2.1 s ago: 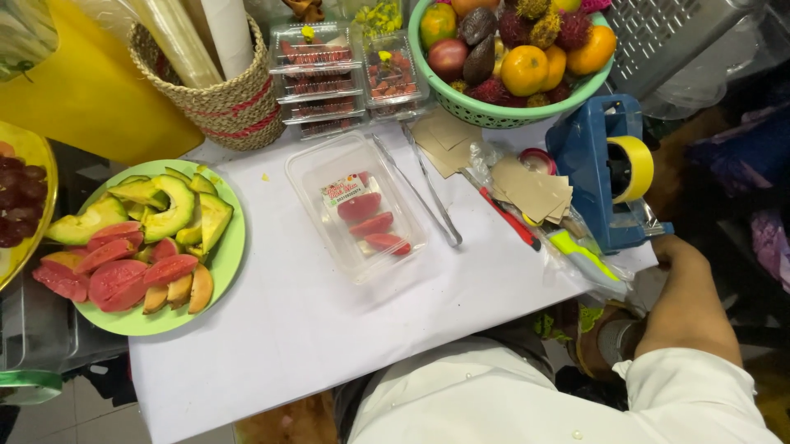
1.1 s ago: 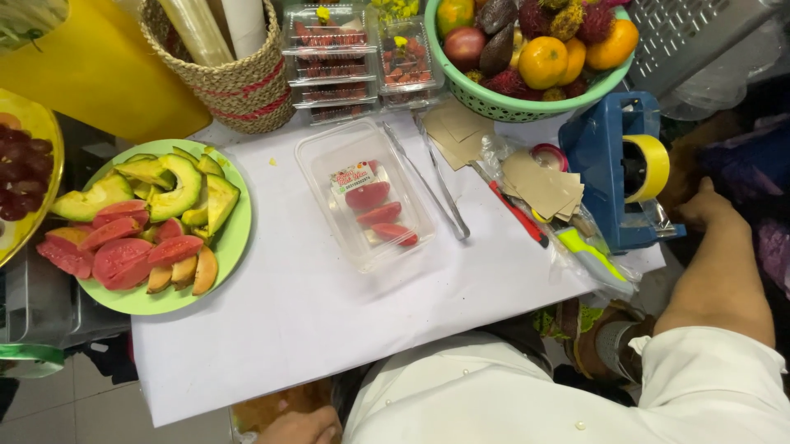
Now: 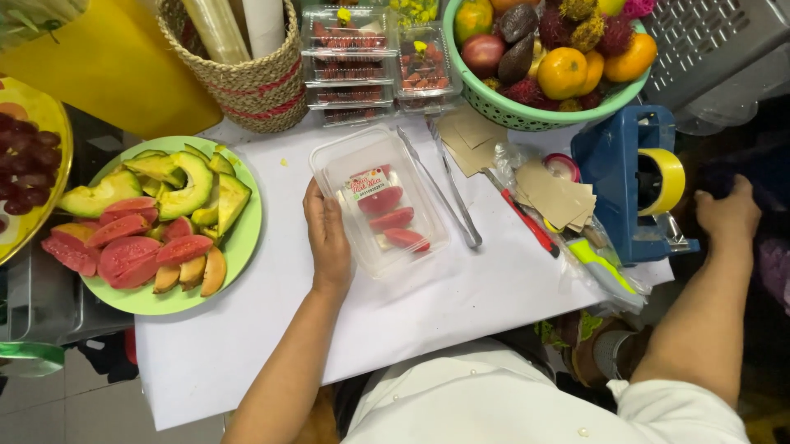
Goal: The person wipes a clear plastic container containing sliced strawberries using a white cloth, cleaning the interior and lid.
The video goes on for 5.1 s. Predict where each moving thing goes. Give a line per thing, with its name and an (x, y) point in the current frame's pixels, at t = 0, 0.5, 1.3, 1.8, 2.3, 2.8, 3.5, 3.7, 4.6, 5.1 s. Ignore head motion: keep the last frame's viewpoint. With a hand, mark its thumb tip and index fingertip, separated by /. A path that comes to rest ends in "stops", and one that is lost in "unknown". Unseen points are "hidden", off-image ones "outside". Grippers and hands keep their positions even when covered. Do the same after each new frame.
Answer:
clear plastic lid with label: (374, 195) (374, 195) (366, 200) (363, 199) (356, 196) (363, 198) (364, 199) (359, 198) (342, 197) (340, 197)
small yellow object: hidden (762, 233) (482, 194) (481, 199) hidden hidden hidden (471, 201) (476, 190) (477, 191)
left hand: (327, 201)/(323, 174) (332, 199)/(330, 183) (319, 193)/(326, 185) (322, 192)/(324, 180) (324, 191)/(321, 177) (332, 192)/(326, 171) (332, 196)/(324, 170) (334, 194)/(321, 163) (305, 191)/(297, 169) (308, 190)/(301, 170)
right hand: (701, 194)/(740, 177) (764, 188)/(757, 173) (461, 176)/(454, 163) (459, 181)/(450, 174) (455, 182)/(448, 174) (451, 190)/(442, 175) (442, 203)/(429, 186) (450, 194)/(442, 174) stops

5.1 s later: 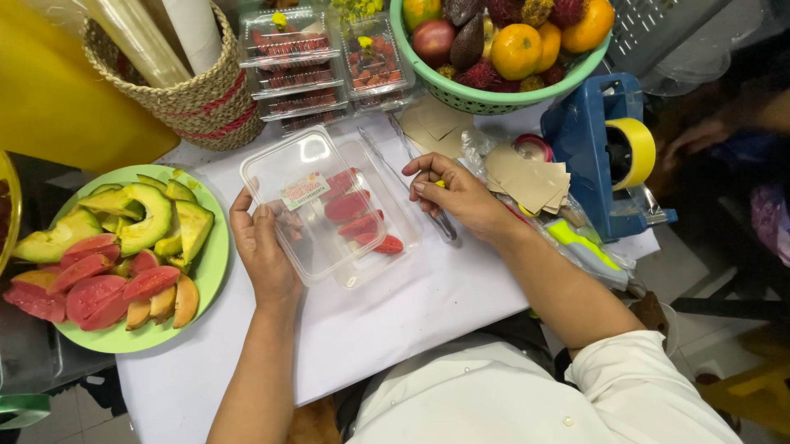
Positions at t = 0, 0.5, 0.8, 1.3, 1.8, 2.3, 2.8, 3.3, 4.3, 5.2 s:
clear plastic lid with label: (311, 203) (312, 205) (312, 205) (312, 205) (313, 206) (314, 206) (314, 206) (314, 208) (324, 212) (335, 209)
small yellow object: (439, 184) (440, 186) (438, 187) (435, 190) (435, 191) (435, 193) (449, 203) outside hidden hidden
left hand: (260, 207)/(252, 186) (261, 207)/(254, 185) (262, 206)/(255, 185) (261, 207)/(253, 185) (261, 206)/(253, 185) (262, 205)/(254, 184) (262, 206)/(255, 185) (267, 208)/(257, 186) (275, 213)/(264, 193) (288, 212)/(279, 193)
right hand: (417, 189)/(407, 171) (417, 190)/(407, 175) (417, 192)/(407, 176) (415, 195)/(403, 180) (413, 196)/(401, 180) (415, 198)/(403, 182) (426, 207)/(413, 196) outside (761, 170)/(752, 156) (734, 115)/(697, 117)

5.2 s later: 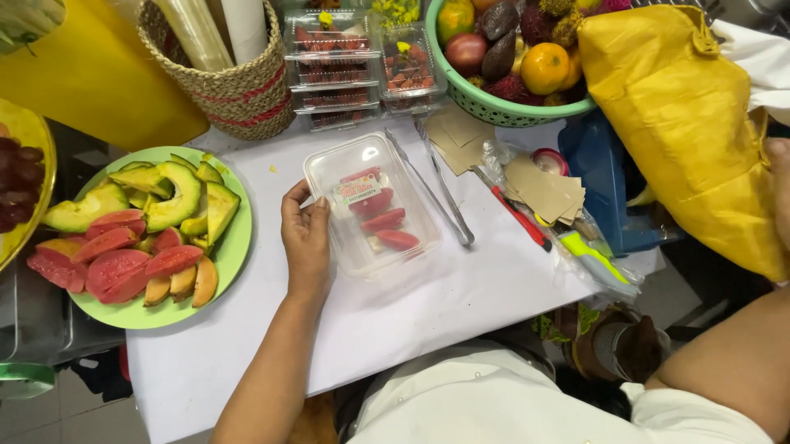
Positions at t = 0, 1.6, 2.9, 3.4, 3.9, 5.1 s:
white wiping cloth: hidden hidden hidden hidden (645, 110) (324, 208)

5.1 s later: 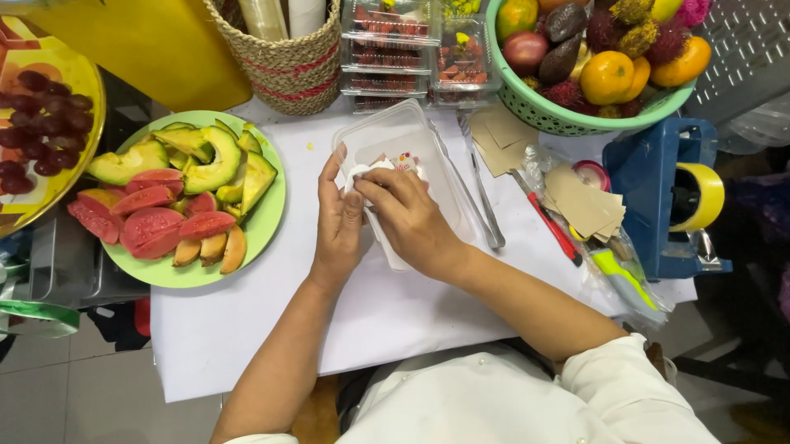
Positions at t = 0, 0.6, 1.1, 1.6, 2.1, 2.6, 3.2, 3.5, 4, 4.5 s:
clear plastic lid with label: (397, 176) (395, 176) (367, 154) (375, 162) (396, 173) (363, 156) (361, 152) (364, 151) (416, 83) (375, 166)
white wiping cloth: (368, 185) (414, 154) (364, 211) (420, 202) (393, 145) (412, 191) (415, 202) (438, 180) (450, 169) (433, 170)
left hand: (350, 194)/(340, 149) (368, 199)/(346, 147) (323, 189)/(309, 145) (349, 190)/(333, 144) (370, 203)/(363, 154) (339, 186)/(320, 143) (334, 182)/(318, 141) (335, 184)/(317, 140) (348, 191)/(327, 141) (306, 175)/(345, 142)
right hand: (373, 196)/(353, 182) (416, 137)/(402, 116) (354, 208)/(334, 195) (422, 171)/(408, 160) (394, 121)/(382, 102) (423, 162)/(405, 143) (426, 176)/(405, 164) (460, 153)/(451, 134) (472, 163)/(479, 143) (439, 181)/(419, 180)

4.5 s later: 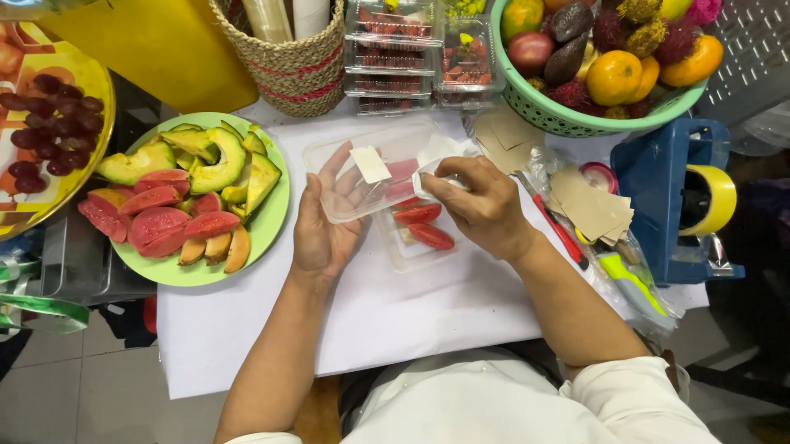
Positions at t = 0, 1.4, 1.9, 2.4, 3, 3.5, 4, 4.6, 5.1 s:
clear plastic lid with label: (377, 166) (403, 199) (411, 174) (405, 165) (409, 173) (406, 175) (397, 155) (388, 157) (387, 151)
white wiping cloth: (434, 170) (414, 204) (380, 206) (422, 208) (394, 188) (449, 171) (387, 219) (454, 180) (456, 163)
left hand: (308, 175)/(348, 143) (376, 208)/(390, 163) (337, 186)/(381, 157) (345, 185)/(356, 149) (354, 192)/(364, 152) (352, 189)/(363, 147) (338, 179)/(345, 140) (322, 171)/(337, 136) (319, 179)/(342, 144)
right hand: (441, 181)/(420, 180) (422, 169)/(400, 157) (380, 192)/(346, 178) (424, 188)/(403, 175) (395, 158)/(375, 142) (459, 146)/(450, 129) (384, 219)/(371, 217) (455, 169)/(447, 160) (472, 163)/(471, 153)

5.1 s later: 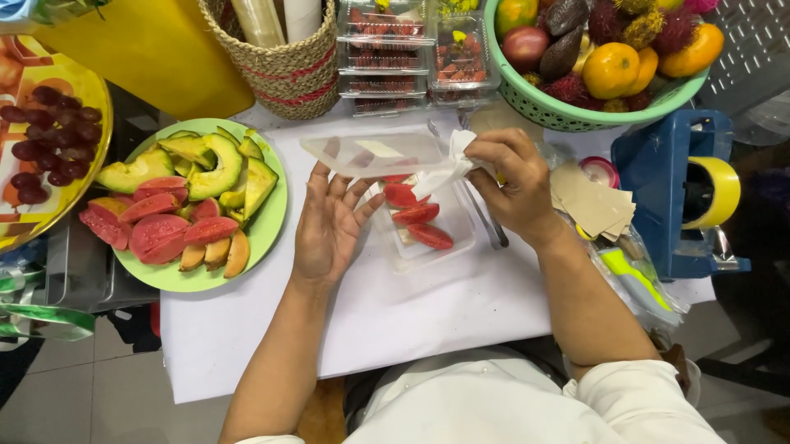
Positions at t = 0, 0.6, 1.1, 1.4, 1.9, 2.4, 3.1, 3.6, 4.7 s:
clear plastic lid with label: (380, 153) (377, 129) (383, 135) (394, 149) (402, 165) (402, 161) (379, 144) (391, 173) (385, 168)
white wiping cloth: (451, 163) (453, 160) (457, 159) (479, 138) (400, 119) (377, 143) (411, 210) (492, 134) (457, 167)
small yellow object: (500, 180) (487, 173) (504, 160) (515, 152) hidden hidden hidden (526, 154) hidden
left hand: (313, 184)/(337, 148) (365, 195)/(363, 169) (373, 201)/(372, 183) (375, 204)/(374, 180) (378, 210)/(374, 166) (375, 207)/(371, 165) (360, 195)/(349, 153) (376, 213)/(357, 161) (358, 204)/(328, 153)
right hand: (467, 162)/(465, 152) (456, 163)/(453, 150) (461, 147)/(451, 146) (491, 128)/(487, 126) (416, 113)/(403, 85) (391, 125)/(376, 114) (426, 194)/(408, 189) (505, 135)/(497, 131) (466, 165)/(457, 162)

